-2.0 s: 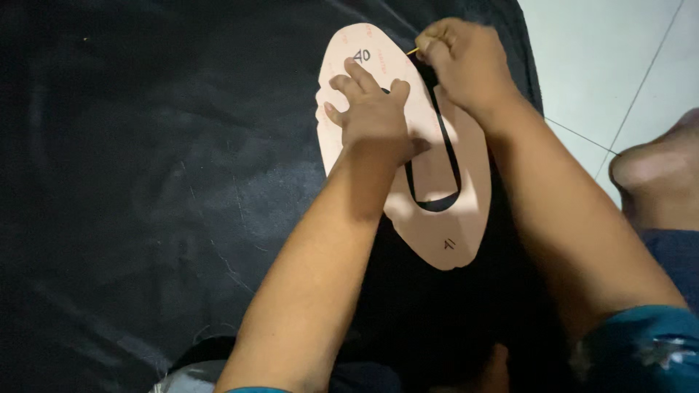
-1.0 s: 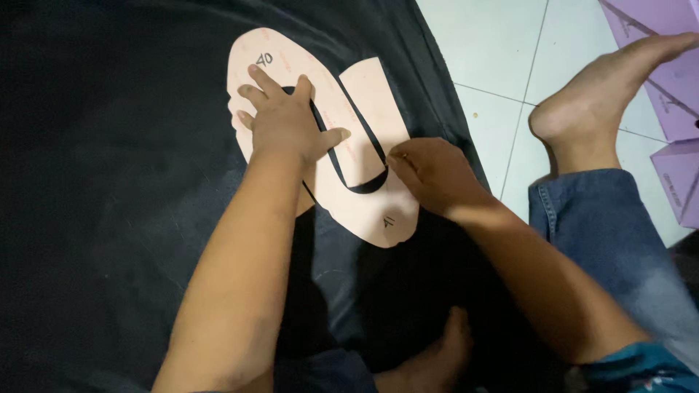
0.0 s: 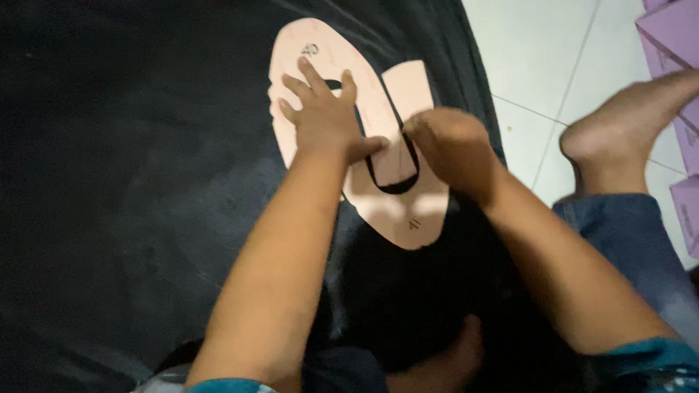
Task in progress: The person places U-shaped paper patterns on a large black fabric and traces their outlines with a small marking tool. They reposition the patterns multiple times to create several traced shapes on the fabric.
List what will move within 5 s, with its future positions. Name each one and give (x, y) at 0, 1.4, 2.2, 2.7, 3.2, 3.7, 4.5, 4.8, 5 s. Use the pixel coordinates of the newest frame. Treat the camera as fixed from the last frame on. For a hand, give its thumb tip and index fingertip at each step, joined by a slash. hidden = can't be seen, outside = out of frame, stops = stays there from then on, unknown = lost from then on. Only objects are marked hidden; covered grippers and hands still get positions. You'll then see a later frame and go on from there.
small thin yellow marking tool: (407, 128) (405, 181) (389, 185) (424, 175) (430, 167) (424, 157) (384, 173) (379, 155) (385, 177)
left hand: (386, 148)/(346, 69) (382, 150)/(344, 71) (383, 150)/(344, 68) (383, 152)/(343, 71) (385, 150)/(344, 69) (384, 148)/(344, 69) (354, 145)/(339, 69) (338, 135)/(336, 71) (331, 132)/(334, 70)
right hand: (407, 130)/(406, 125) (407, 183)/(407, 177) (400, 189)/(397, 182) (417, 177)/(415, 176) (430, 168)/(429, 167) (427, 154)/(423, 158) (383, 173)/(385, 177) (385, 162)/(394, 169) (387, 177)/(390, 188)

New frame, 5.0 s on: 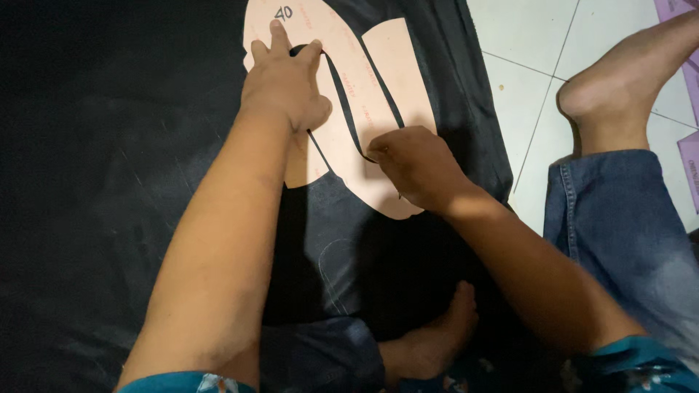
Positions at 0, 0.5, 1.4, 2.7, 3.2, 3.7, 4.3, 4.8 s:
small thin yellow marking tool: (372, 153) (367, 121) (332, 48) (314, 33) (297, 31) (327, 45) (278, 54) (278, 75)
left hand: (316, 108)/(315, 39) (283, 111)/(277, 38) (258, 86)/(271, 52) (250, 85)/(267, 53) (247, 83)/(268, 48) (246, 86)/(265, 45) (254, 94)/(269, 51) (251, 95)/(267, 45)
right hand: (375, 153)/(379, 165) (364, 119)/(360, 124) (334, 48)/(337, 50) (314, 27)/(319, 23) (290, 21)/(291, 19) (333, 39)/(334, 43) (279, 48)/(276, 46) (277, 71)/(275, 74)

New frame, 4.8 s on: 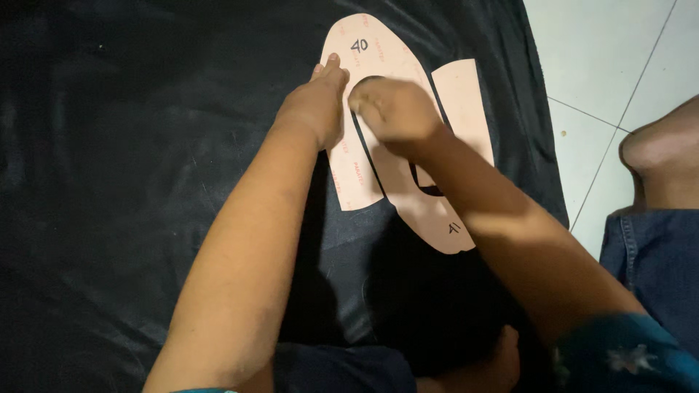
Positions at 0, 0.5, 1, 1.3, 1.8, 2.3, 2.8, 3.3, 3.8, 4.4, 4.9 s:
small thin yellow marking tool: (357, 105) (355, 110) (367, 126) (391, 194) (359, 119) (391, 193) (396, 198) (392, 198) (370, 208) (368, 203) (364, 202)
left hand: (324, 120)/(344, 74) (327, 126)/(344, 71) (341, 156)/(344, 70) (344, 152)/(343, 91) (354, 178)/(338, 112) (356, 183)/(337, 110) (358, 181)/(337, 109) (357, 181)/(339, 109) (360, 180)/(342, 108) (361, 177)/(345, 108) (361, 174)/(346, 107)
right hand: (358, 102)/(353, 103) (354, 110)/(357, 117) (363, 128)/(365, 133) (393, 197)/(394, 198) (360, 125)/(363, 133) (389, 195)/(389, 199) (393, 199)/(393, 197) (385, 204)/(384, 198) (369, 215)/(361, 207) (368, 208)/(363, 204) (369, 207)/(361, 205)

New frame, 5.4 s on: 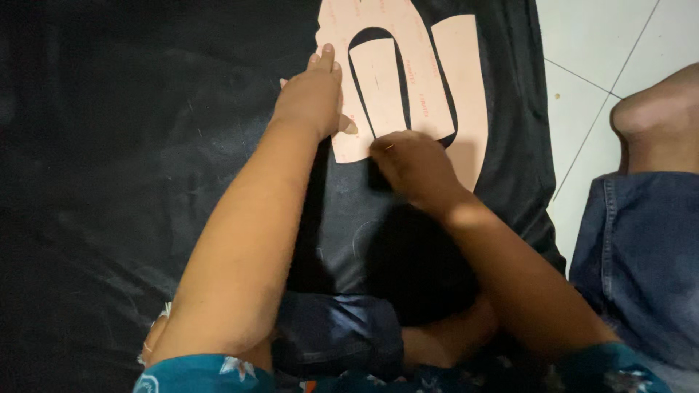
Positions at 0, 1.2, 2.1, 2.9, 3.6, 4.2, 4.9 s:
U-shaped peach paper pattern marked 41: (462, 164) (462, 164) (462, 164) (462, 164) (462, 164) (456, 189) (655, 176)
small thin yellow marking tool: (381, 148) (350, 165) (374, 136) (385, 150) (366, 159) (489, 129) outside
left hand: (349, 135)/(335, 62) (350, 135)/(333, 62) (347, 137)/(334, 63) (349, 138)/(332, 62) (352, 132)/(333, 63) (344, 176)/(333, 156) (364, 148)/(314, 126)
right hand: (373, 154)/(374, 153) (355, 172)/(349, 169) (371, 136)/(368, 135) (382, 152)/(381, 150) (373, 159)/(372, 163) (457, 145)/(487, 132) (683, 153)/(685, 156)

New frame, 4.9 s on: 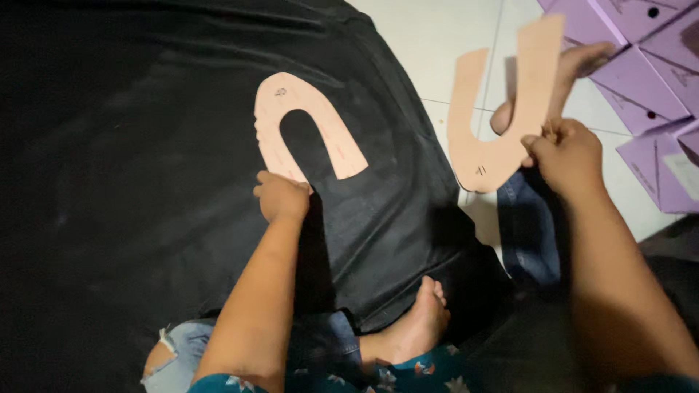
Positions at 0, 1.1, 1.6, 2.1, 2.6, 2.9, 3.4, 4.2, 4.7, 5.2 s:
U-shaped peach paper pattern marked 40: (286, 100) (376, 198) (369, 194) (366, 199) stops
U-shaped peach paper pattern marked 41: (486, 158) (484, 124) stops
small thin yellow marking tool: (549, 132) hidden hidden (403, 188) (401, 189) (400, 193) (400, 196) (400, 195) (402, 195) (406, 196)
left hand: (305, 189)/(266, 181) (290, 234)/(258, 209) (390, 299)/(396, 265) (328, 215)/(300, 187) (330, 218)/(307, 183) (328, 219)/(292, 187) (303, 217)/(293, 194) (315, 184)/(292, 151) stops
right hand: (527, 139)/(534, 141) (406, 192)/(404, 193) (391, 194)/(390, 193) (387, 198)/(402, 178) (385, 192)/(397, 177) (383, 196)/(397, 179) (384, 197)/(397, 182) (382, 198)/(398, 179) (383, 196)/(399, 178) (388, 194)/(398, 176)

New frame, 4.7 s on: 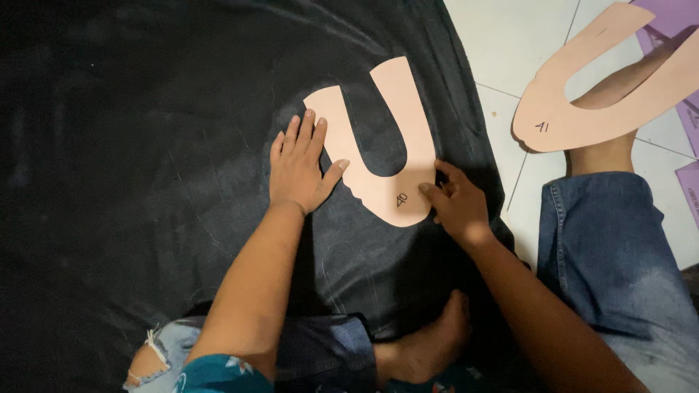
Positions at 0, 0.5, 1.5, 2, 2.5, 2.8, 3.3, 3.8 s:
small thin yellow marking tool: (442, 187) (447, 188) (447, 190) (449, 192) (448, 194) (447, 191) (451, 157) (448, 158)
left hand: (345, 162)/(320, 120) (342, 159)/(320, 118) (333, 163)/(317, 123) (334, 163)/(317, 124) (334, 162)/(318, 124) (334, 163)/(318, 125) (333, 167)/(314, 133) (329, 166)/(316, 133)
right hand: (423, 187)/(439, 166) (428, 184)/(438, 164) (428, 192)/(433, 170) (428, 194)/(433, 172) (427, 193)/(433, 172) (430, 193)/(435, 176) (425, 170)/(440, 136) (427, 171)/(432, 143)

